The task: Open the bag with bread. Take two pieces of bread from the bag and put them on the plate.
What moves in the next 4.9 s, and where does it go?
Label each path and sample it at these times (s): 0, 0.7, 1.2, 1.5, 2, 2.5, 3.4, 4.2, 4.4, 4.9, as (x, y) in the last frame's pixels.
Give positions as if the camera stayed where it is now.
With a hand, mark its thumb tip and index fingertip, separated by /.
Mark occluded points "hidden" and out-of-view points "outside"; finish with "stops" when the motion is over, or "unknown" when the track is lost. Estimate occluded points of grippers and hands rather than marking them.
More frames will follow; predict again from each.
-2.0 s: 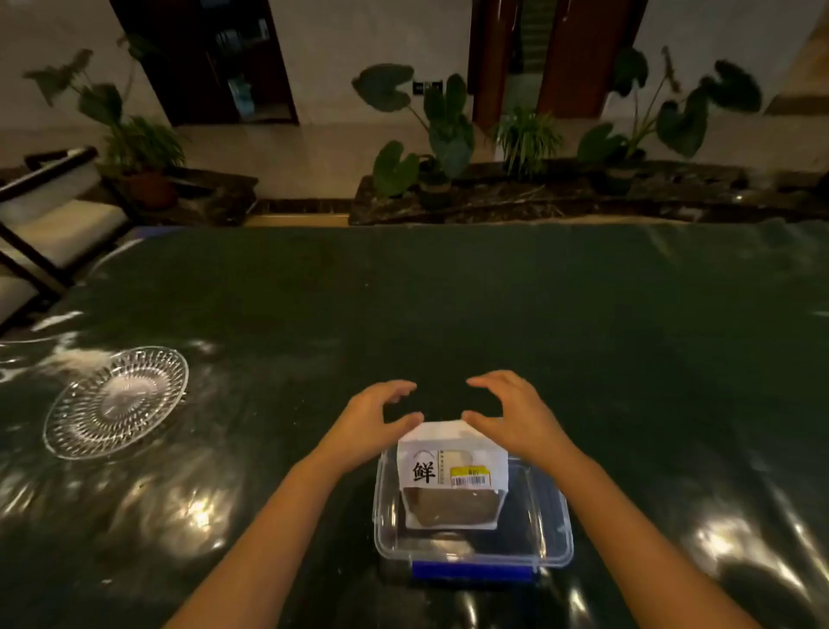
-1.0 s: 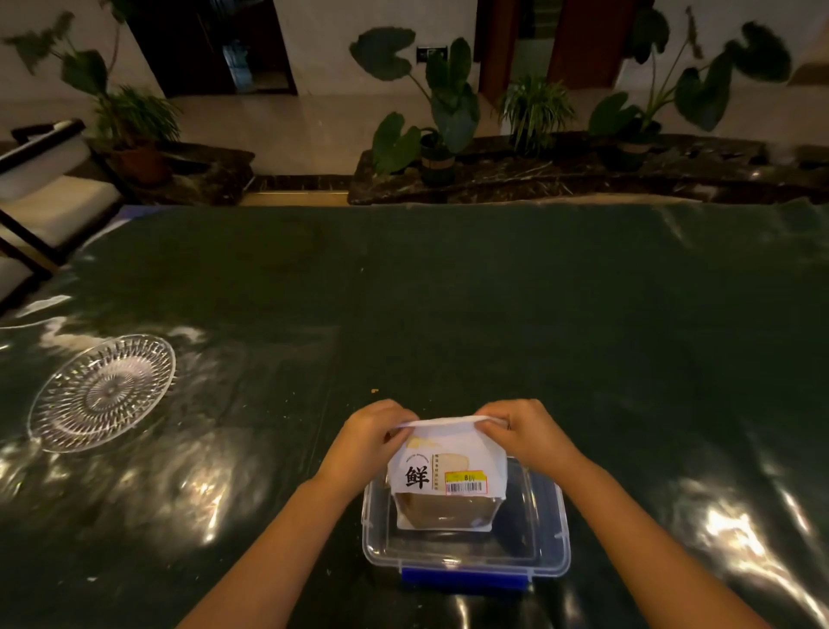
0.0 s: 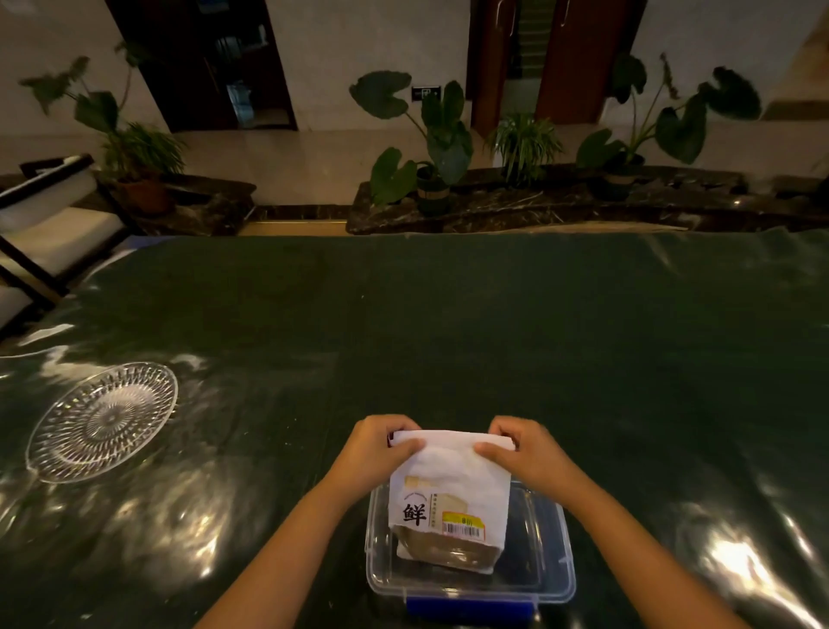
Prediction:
pair of bread slices: hidden hidden hidden hidden (453, 500) (453, 500) (453, 500) (427, 510) (428, 516) (442, 505)
left hand: (424, 437)/(430, 440) (430, 428)/(434, 427) (445, 448)/(435, 397) (434, 475)/(439, 464) (427, 559)/(452, 522) (437, 478)/(439, 470) (400, 535)/(406, 531) (412, 570)/(420, 563) (413, 571)/(423, 564) (415, 538)/(427, 527)
right hand: (473, 443)/(488, 449) (475, 430)/(474, 440) (478, 428)/(477, 432) (480, 418)/(480, 422) (476, 424)/(471, 403) (484, 491)/(485, 463) (430, 473)/(415, 453) (444, 513)/(434, 499) (453, 515)/(446, 499) (445, 474)/(443, 473)

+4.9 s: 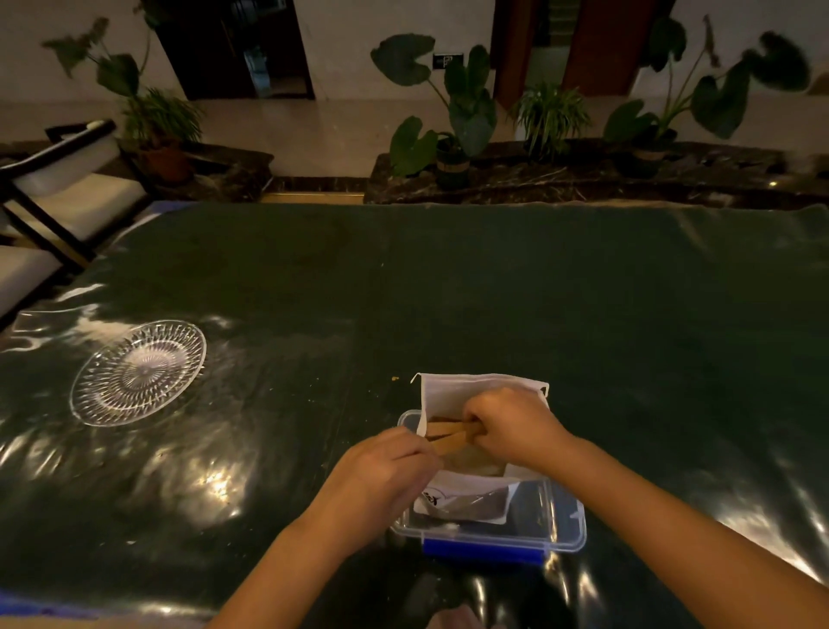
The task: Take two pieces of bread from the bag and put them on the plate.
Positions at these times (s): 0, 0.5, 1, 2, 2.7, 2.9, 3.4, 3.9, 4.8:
white paper bread bag: (474, 460) (458, 438) stops
pair of bread slices: (464, 450) (493, 394) (426, 316) outside (112, 340) (131, 336) (152, 334) (150, 335) (151, 353)
left hand: (439, 477)/(449, 468) (464, 411)/(455, 329) (382, 324)/(379, 295) outside (93, 340)/(97, 323) (113, 338)/(120, 320) (135, 332)/(140, 316) (131, 336)/(136, 321) (125, 351)/(133, 342)
right hand: (466, 426)/(463, 425) (501, 365)/(488, 359) (445, 297)/(441, 225) (56, 392)/(62, 367) (139, 341)/(150, 329) (153, 336)/(166, 327) (175, 333)/(180, 329) (167, 335)/(177, 326) (165, 359)/(178, 344)

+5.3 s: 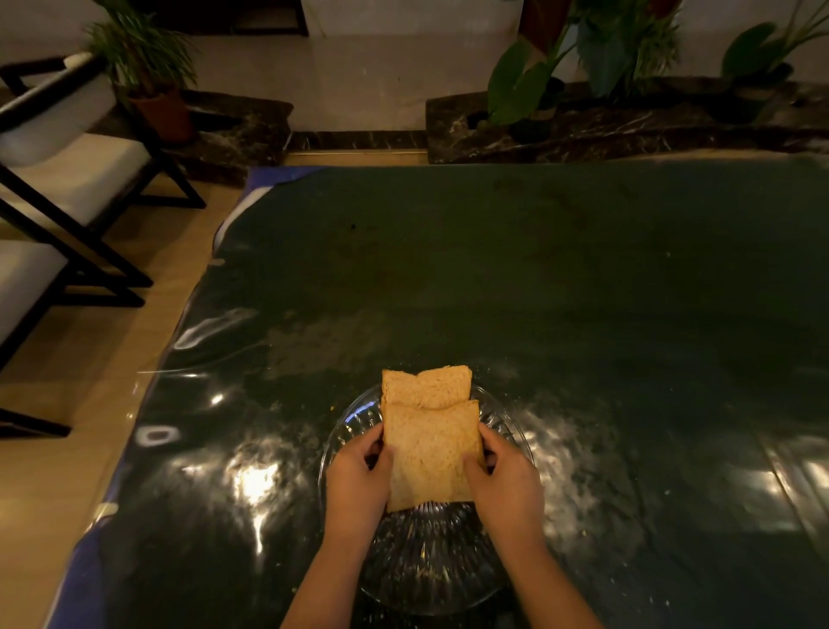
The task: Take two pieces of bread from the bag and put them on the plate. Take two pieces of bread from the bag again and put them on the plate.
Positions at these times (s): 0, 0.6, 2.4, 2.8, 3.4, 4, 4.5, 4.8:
left hand: (391, 443)/(393, 416) (650, 496)/(614, 418) outside outside outside outside unknown
right hand: (466, 453)/(467, 424) (723, 485)/(728, 427) outside outside outside outside unknown

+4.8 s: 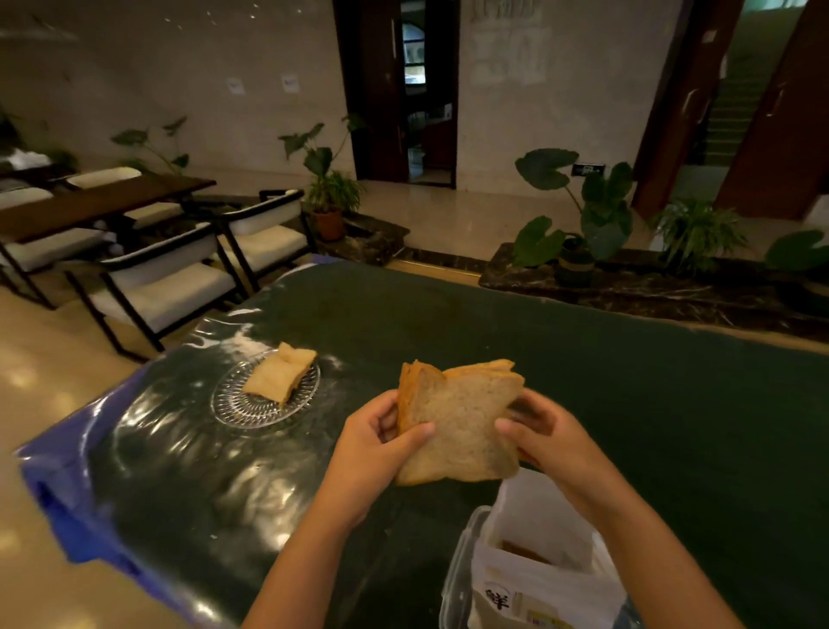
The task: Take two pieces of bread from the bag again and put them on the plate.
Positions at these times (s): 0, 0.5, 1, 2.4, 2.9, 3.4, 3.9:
pair of bread slices: (457, 423) outside outside (197, 311) (181, 301) (178, 316) (176, 325)
left hand: (436, 430)/(432, 394) (157, 423)/(166, 390) (116, 414)/(117, 396) (244, 382)/(251, 368) (236, 378)/(244, 364) (224, 393)/(233, 381) (226, 399)/(234, 390)
right hand: (495, 427)/(496, 388) (231, 416)/(247, 394) (170, 414)/(191, 400) (272, 388)/(277, 389) (262, 384)/(267, 383) (260, 399)/(268, 394) (262, 405)/(271, 400)

